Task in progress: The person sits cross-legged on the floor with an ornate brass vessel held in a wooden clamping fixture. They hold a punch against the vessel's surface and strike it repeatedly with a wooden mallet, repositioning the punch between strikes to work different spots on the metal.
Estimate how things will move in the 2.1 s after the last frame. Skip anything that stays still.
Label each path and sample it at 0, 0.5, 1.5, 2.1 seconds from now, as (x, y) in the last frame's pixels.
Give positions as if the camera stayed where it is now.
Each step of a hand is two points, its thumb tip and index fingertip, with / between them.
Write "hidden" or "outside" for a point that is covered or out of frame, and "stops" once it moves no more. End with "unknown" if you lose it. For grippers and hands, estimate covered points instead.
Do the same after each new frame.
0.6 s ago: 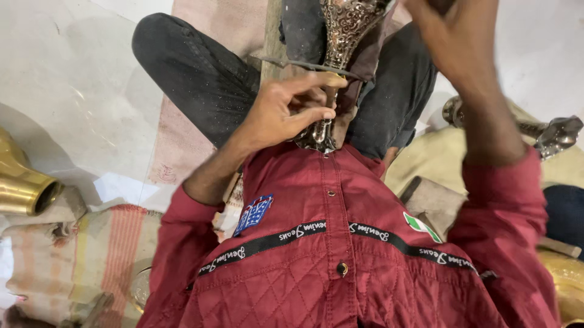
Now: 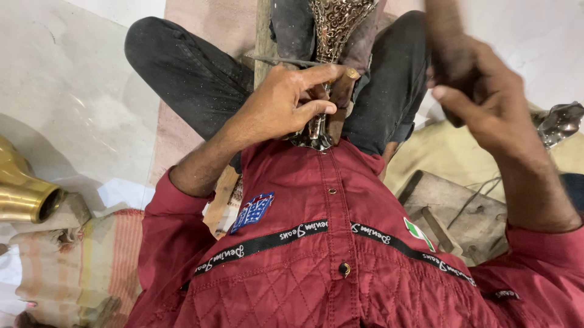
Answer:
wooden mallet: (449, 50) (435, 55) (437, 50) (481, 52)
right hand: (438, 92)/(448, 47) (440, 87)/(444, 50) (467, 89)/(472, 40) (472, 80)/(479, 48)

